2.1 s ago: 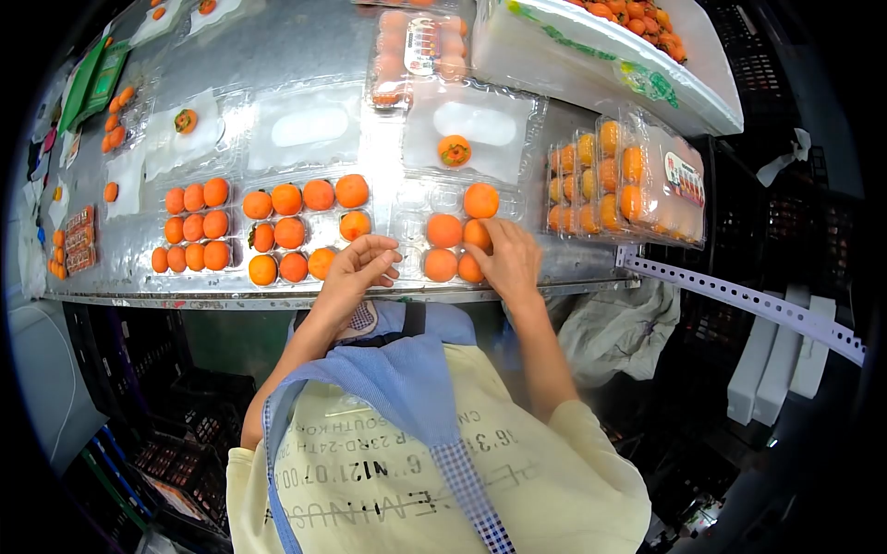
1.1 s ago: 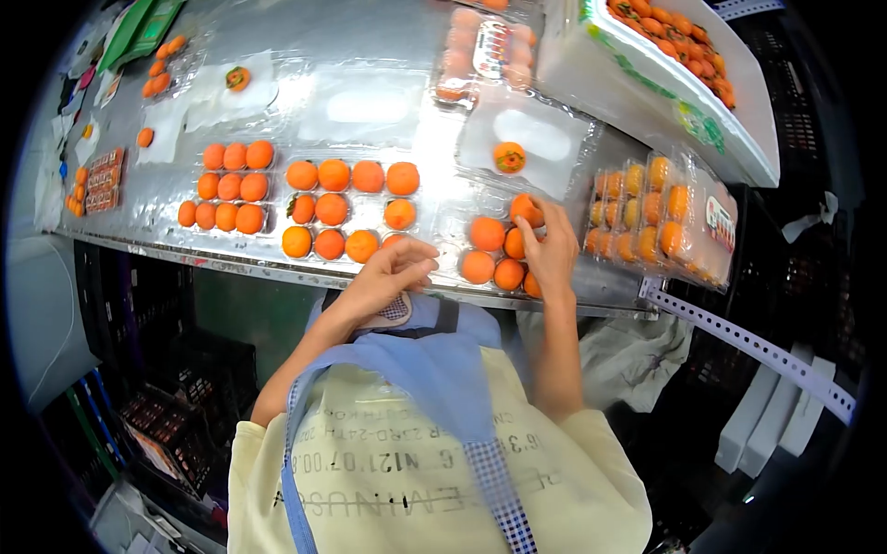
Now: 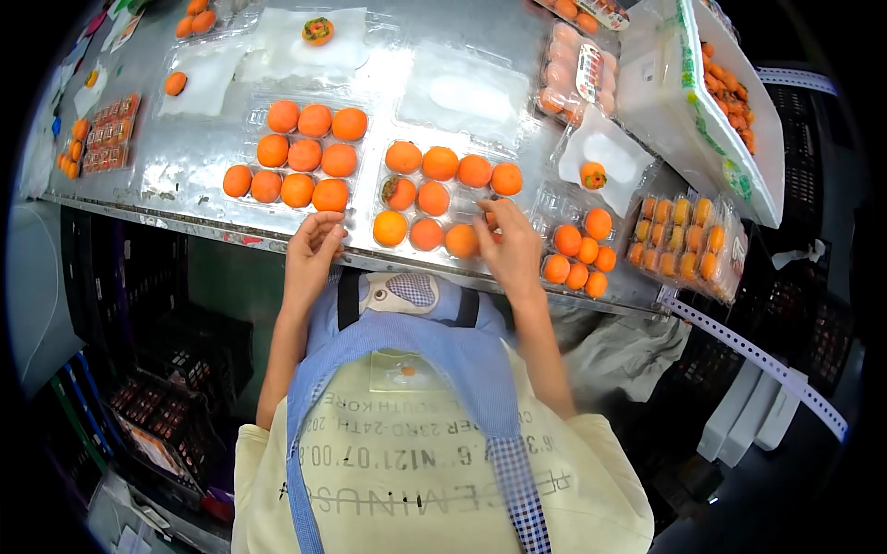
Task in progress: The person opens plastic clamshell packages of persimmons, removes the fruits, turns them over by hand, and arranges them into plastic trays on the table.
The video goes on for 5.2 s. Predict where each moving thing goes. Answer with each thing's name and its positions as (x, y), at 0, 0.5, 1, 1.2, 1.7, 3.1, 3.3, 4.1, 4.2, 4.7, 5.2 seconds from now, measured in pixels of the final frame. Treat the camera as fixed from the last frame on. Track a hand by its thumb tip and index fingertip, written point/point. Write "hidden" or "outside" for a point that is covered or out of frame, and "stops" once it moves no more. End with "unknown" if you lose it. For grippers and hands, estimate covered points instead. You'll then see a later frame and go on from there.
orange persimmon with green calyx: (434, 198) (432, 198) (437, 199) (435, 204) (429, 204) (418, 201) (411, 179) (408, 194) (405, 203) (427, 274) (507, 405)
left hand: (340, 230)/(342, 218) (350, 204)/(353, 192) (367, 203)/(373, 192) (390, 197)/(406, 188) (391, 186)/(425, 174) (390, 181)/(409, 173) (389, 168)/(405, 155) (406, 184)/(435, 188) (408, 193)/(437, 196) (445, 267)/(465, 268) (524, 409)/(528, 406)
right hand: (479, 222)/(484, 205) (429, 214)/(440, 181) (435, 215)/(450, 181) (438, 221)/(452, 175) (444, 211)/(439, 176) (409, 221)/(422, 170) (409, 200)/(427, 150) (399, 230)/(424, 189) (396, 237)/(422, 198) (429, 333)/(456, 289) (507, 436)/(532, 423)

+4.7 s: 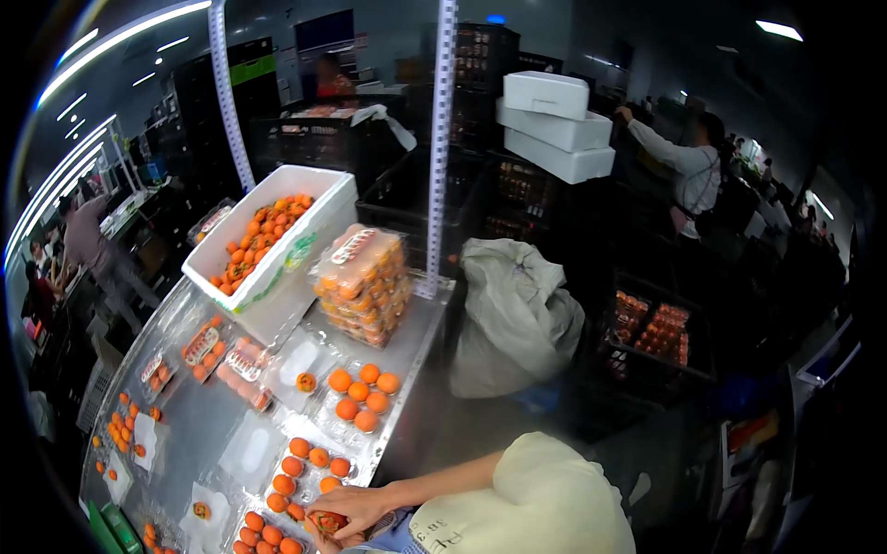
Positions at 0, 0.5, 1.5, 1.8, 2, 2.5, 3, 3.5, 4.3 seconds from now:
orange persimmon with green calyx: (327, 521) (493, 463) (600, 503) (632, 473) (663, 439) (689, 414) (694, 416) (695, 421) (668, 443)
left hand: (315, 512)/(329, 498) (476, 458)/(487, 447) (597, 489)/(602, 479) (629, 461)/(632, 453) (658, 429)/(660, 424) (685, 407)/(686, 403) (689, 411)/(691, 407) (689, 416)/(693, 411) (661, 439)/(666, 432)
right hand: (340, 534)/(311, 513) (501, 473)/(487, 452) (602, 513)/(591, 497) (634, 482)/(627, 464) (666, 447)/(659, 429) (694, 422)/(684, 406) (697, 425)/(688, 410) (698, 429)/(689, 414) (672, 451)/(661, 435)

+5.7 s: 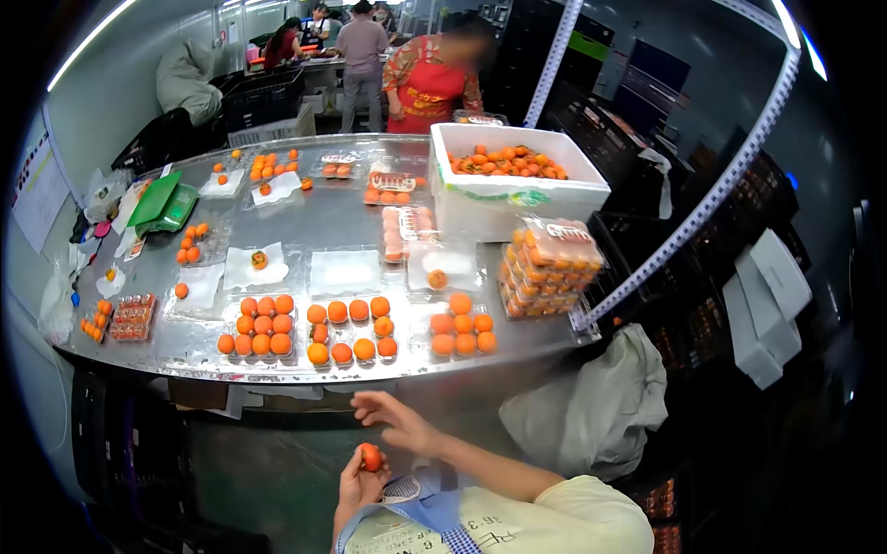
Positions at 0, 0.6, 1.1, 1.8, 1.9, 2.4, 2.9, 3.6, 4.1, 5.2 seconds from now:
orange persimmon with green calyx: (370, 457) (297, 343) (321, 325) (331, 315) (332, 316) (331, 315) (329, 316) (333, 317) (325, 277) (342, 291)
left hand: (353, 451)/(372, 450) (291, 330)/(308, 336) (323, 313)/(338, 323) (319, 306)/(335, 313) (321, 309)/(335, 314) (320, 306)/(333, 311) (317, 307)/(333, 313) (317, 302)/(333, 302) (330, 288)/(312, 262) (346, 304)/(337, 272)
right hand: (379, 444)/(357, 401) (248, 190)/(162, 197) (306, 150)/(206, 155) (356, 128)/(268, 116) (367, 137)/(285, 113) (420, 79)/(352, 32) (249, 184)/(178, 221) (602, 202)/(612, 189) (347, 289)/(348, 269) (336, 303)/(342, 289)

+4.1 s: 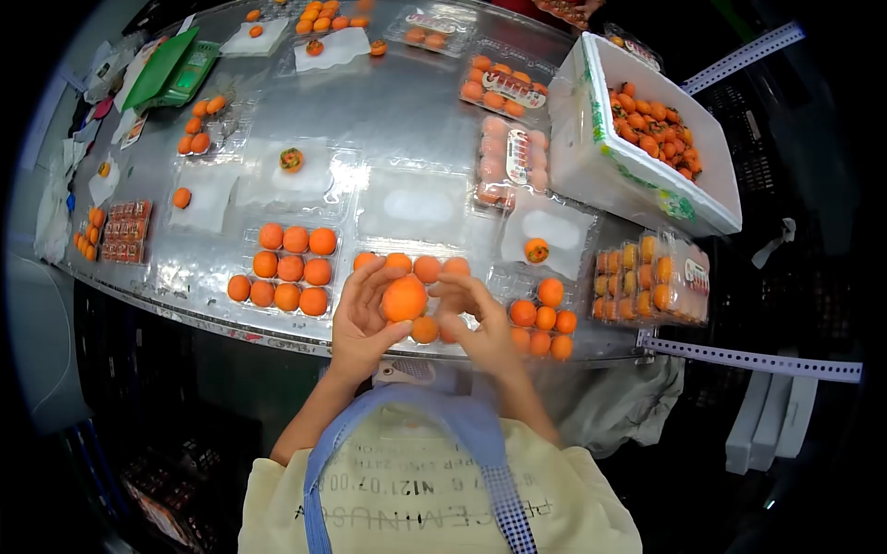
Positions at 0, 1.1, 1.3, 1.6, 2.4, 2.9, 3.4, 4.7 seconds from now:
orange persimmon with green calyx: (405, 299) (423, 303) (439, 301) (433, 300) (409, 310) stops
left hand: (411, 327)/(382, 258) (427, 332)/(424, 284) (426, 332)/(419, 282) (403, 290)/(419, 278) (398, 289)/(419, 287) (402, 293)/(421, 289) (403, 298)/(406, 278) (392, 297)/(420, 293)
right hand: (436, 320)/(441, 277) (410, 317)/(419, 281) (431, 298)/(423, 283) (410, 304)/(414, 291) (387, 317)/(392, 287) (396, 319)/(401, 287) (402, 314)/(403, 286) (405, 332)/(413, 284)

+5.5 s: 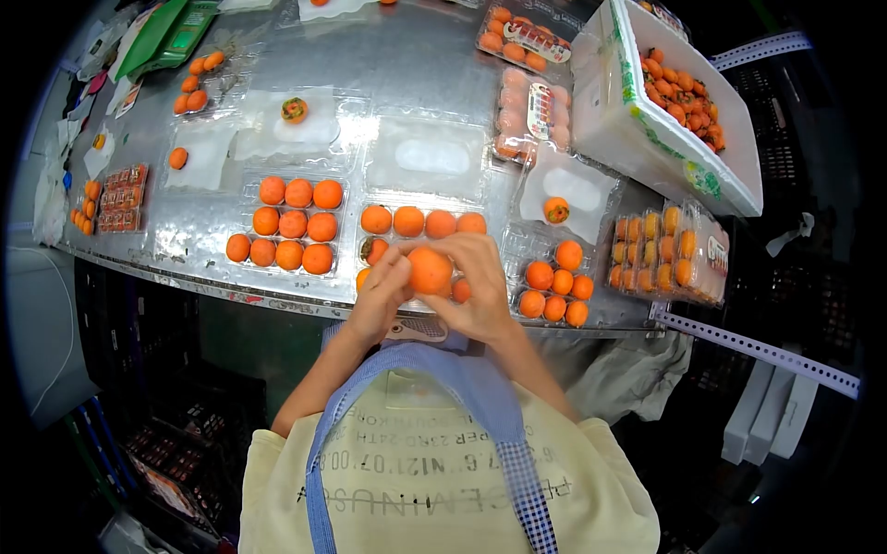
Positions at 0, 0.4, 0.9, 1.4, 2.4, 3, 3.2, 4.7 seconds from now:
left hand: (401, 254)/(427, 246) (398, 254)/(433, 251) (403, 251)/(437, 251) (411, 258)/(434, 251) (408, 267)/(436, 262) (419, 286)/(440, 263) (441, 298)/(437, 253) (431, 293)/(423, 262)
right hand: (421, 294)/(436, 247) (420, 302)/(433, 242) (417, 293)/(431, 235) (422, 291)/(433, 233) (419, 303)/(435, 247) (446, 289)/(435, 261) (456, 271)/(449, 242) (430, 295)/(442, 244)

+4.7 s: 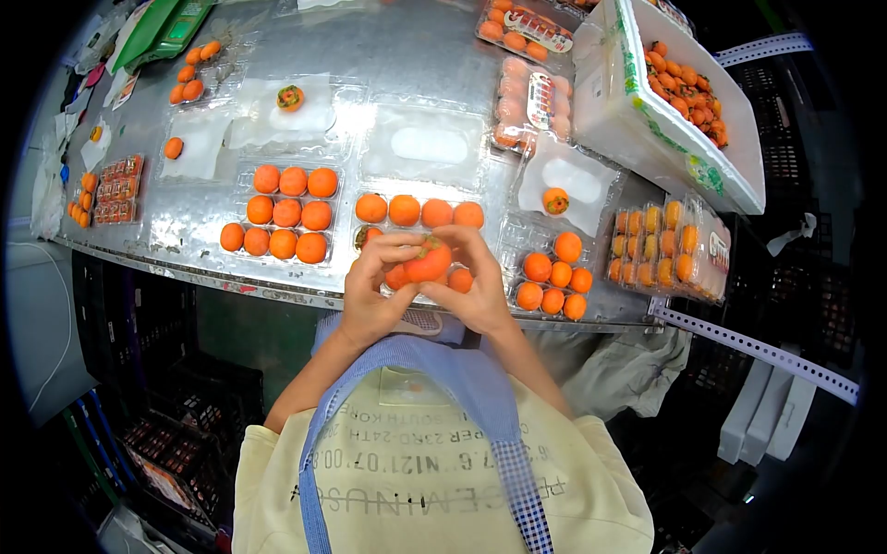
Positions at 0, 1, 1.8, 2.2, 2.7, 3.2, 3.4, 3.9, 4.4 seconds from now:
orange persimmon with green calyx: (427, 260) (434, 266) (428, 260) (488, 277) (760, 167) hidden hidden hidden hidden
left hand: (425, 284)/(416, 251) (422, 282)/(426, 262) (430, 283)/(417, 249) (479, 298)/(471, 259) (427, 294)/(408, 276) (355, 306)/(338, 294) (348, 293)/(336, 282) (327, 255)/(320, 244) (358, 234)/(354, 220)
right hand: (423, 285)/(437, 233) (438, 284)/(437, 237) (432, 293)/(438, 235) (483, 297)/(488, 254) (761, 165)/(756, 152) (577, 183)/(582, 163) (516, 223)/(519, 203) (436, 225)/(437, 193) (437, 226)/(435, 199)

